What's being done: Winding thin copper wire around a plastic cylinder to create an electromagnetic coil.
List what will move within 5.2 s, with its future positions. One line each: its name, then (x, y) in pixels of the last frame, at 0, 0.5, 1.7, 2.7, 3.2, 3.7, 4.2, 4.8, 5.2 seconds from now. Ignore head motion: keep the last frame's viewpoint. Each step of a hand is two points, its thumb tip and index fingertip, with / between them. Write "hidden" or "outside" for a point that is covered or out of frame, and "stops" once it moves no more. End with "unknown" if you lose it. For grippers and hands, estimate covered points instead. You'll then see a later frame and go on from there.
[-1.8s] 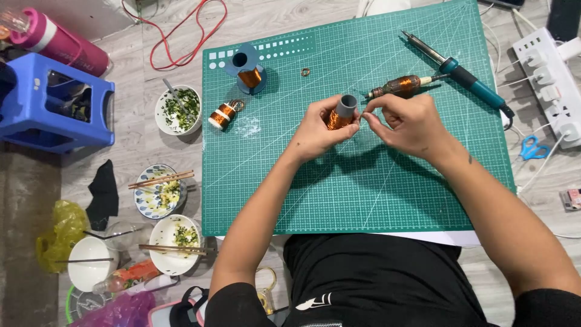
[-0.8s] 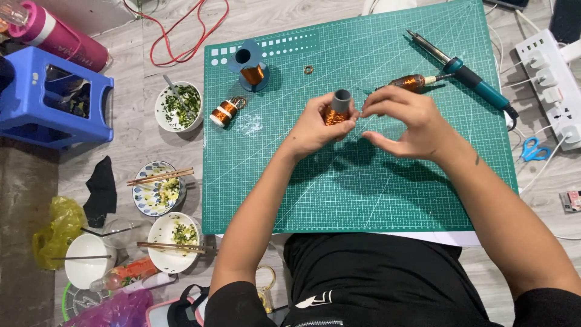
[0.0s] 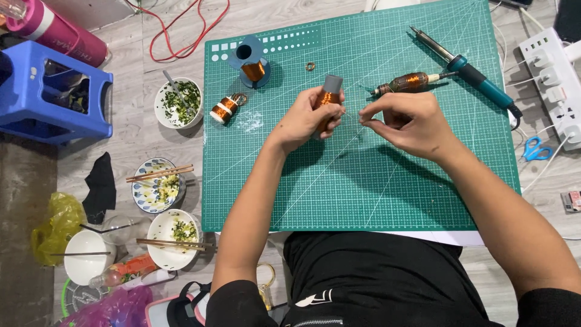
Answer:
gray plastic tube wound with copper wire: (329, 102) (339, 114) (334, 115) (301, 85) (284, 76) (249, 70) (233, 64) (339, 108) (345, 116)
left hand: (340, 108)/(345, 100) (348, 127)/(358, 113) (345, 124)/(353, 127) (316, 87)/(317, 89) (296, 73)/(297, 75) (261, 62)/(262, 62) (242, 55)/(243, 55) (355, 115)/(358, 107) (359, 125)/(360, 105)
right hand: (366, 116)/(360, 115) (357, 136)/(357, 126) (351, 127)/(347, 122) (363, 114)/(349, 94) (364, 125)/(343, 98) (365, 137)/(350, 105) (372, 143)/(354, 105) (361, 134)/(349, 96) (364, 119)/(362, 118)

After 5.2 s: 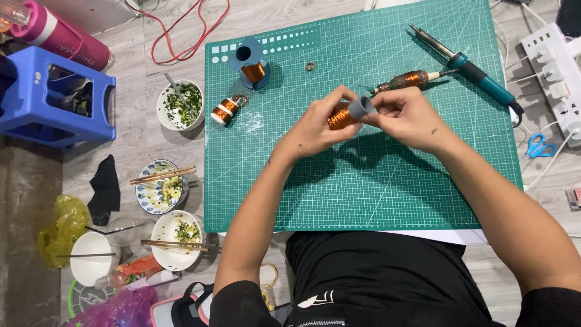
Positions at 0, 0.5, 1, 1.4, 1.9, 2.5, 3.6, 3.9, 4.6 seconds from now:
gray plastic tube wound with copper wire: (345, 116) (347, 144) (347, 122) (345, 106) (349, 151) (341, 100) (345, 116) (344, 107) (339, 129)
left hand: (358, 126)/(360, 105) (353, 153)/(353, 143) (354, 130)/(347, 112) (353, 117)/(346, 99) (345, 162)/(344, 144) (351, 109)/(336, 91) (352, 127)/(342, 107) (353, 114)/(338, 100) (344, 134)/(336, 117)
right hand: (364, 119)/(362, 118) (364, 122)/(364, 120) (364, 121)/(362, 121) (368, 116)/(367, 114) (363, 127)/(363, 125) (365, 114)/(360, 110) (361, 120)/(363, 121) (363, 116)/(362, 118) (352, 130)/(349, 126)

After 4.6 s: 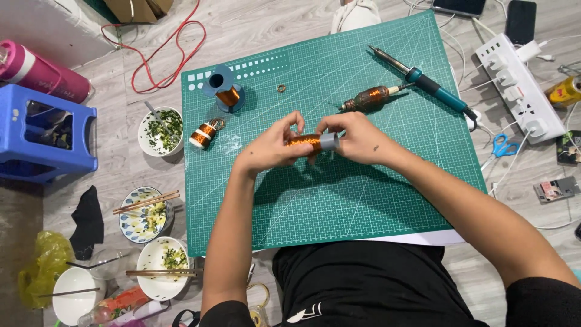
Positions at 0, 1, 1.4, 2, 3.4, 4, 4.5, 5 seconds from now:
gray plastic tube wound with copper wire: (309, 143) (306, 120) (320, 160) (307, 115) (304, 132) (325, 162) (321, 147) (307, 112)
left hand: (314, 148)/(306, 132) (312, 122)/(299, 113) (323, 163)/(316, 154) (318, 116)/(312, 110) (314, 142)/(308, 124) (330, 173)/(326, 156) (330, 161)/(321, 140) (316, 112)/(320, 123)
right hand: (322, 143)/(319, 140) (322, 132)/(314, 128) (327, 135)/(326, 138) (350, 165)/(346, 169) (321, 143)/(310, 136) (336, 145)/(329, 144) (338, 134)/(334, 129) (334, 116)/(334, 113)

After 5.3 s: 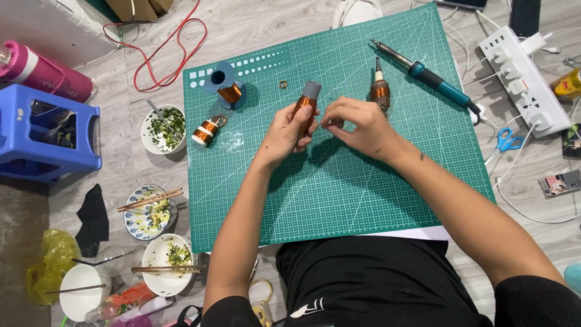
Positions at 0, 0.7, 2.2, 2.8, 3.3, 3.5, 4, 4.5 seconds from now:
left hand: (307, 104)/(314, 116) (308, 102)/(311, 114) (319, 119)/(312, 119) (326, 124)/(318, 118) (325, 119)/(325, 117) (319, 120)/(318, 116) (319, 125)/(316, 114) (320, 125)/(316, 116)
right hand: (327, 124)/(324, 123) (324, 136)/(318, 136) (335, 123)/(332, 118) (333, 127)/(330, 117) (333, 126)/(329, 118) (329, 124)/(327, 119) (332, 120)/(330, 118) (334, 119)/(332, 118)

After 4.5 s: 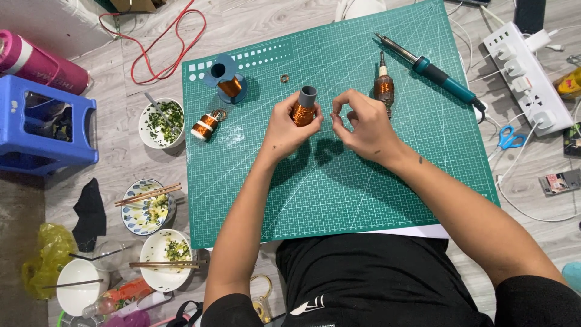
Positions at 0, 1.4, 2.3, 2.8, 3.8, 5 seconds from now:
gray plastic tube wound with copper wire: (303, 111) (303, 111) (291, 102) (266, 93) (308, 119) (301, 109)
left hand: (321, 119)/(318, 110) (324, 119)/(320, 107) (309, 109)/(305, 101) (286, 96)/(280, 90) (329, 132)/(323, 120) (317, 118)/(313, 119)
right hand: (336, 113)/(335, 111) (332, 126)/(327, 116) (334, 119)/(331, 108) (339, 111)/(337, 102) (330, 124)/(326, 114) (330, 124)/(330, 96)

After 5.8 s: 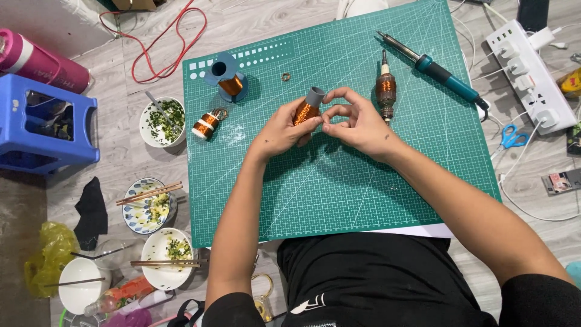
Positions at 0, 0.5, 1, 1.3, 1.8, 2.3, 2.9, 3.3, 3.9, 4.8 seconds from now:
left hand: (320, 121)/(322, 115) (316, 123)/(320, 119) (314, 123)/(317, 122) (316, 124)/(318, 124) (317, 126)/(317, 127) (324, 120)/(322, 122) (318, 120)/(318, 120) (318, 117)/(318, 115) (322, 127)/(323, 124) (320, 125)/(320, 124)
right hand: (327, 128)/(323, 97) (326, 132)/(325, 101) (323, 129)/(320, 97) (324, 129)/(316, 101) (329, 130)/(321, 104) (329, 123)/(330, 97) (330, 128)/(322, 111) (328, 125)/(320, 120) (327, 126)/(327, 116) (328, 134)/(325, 122)

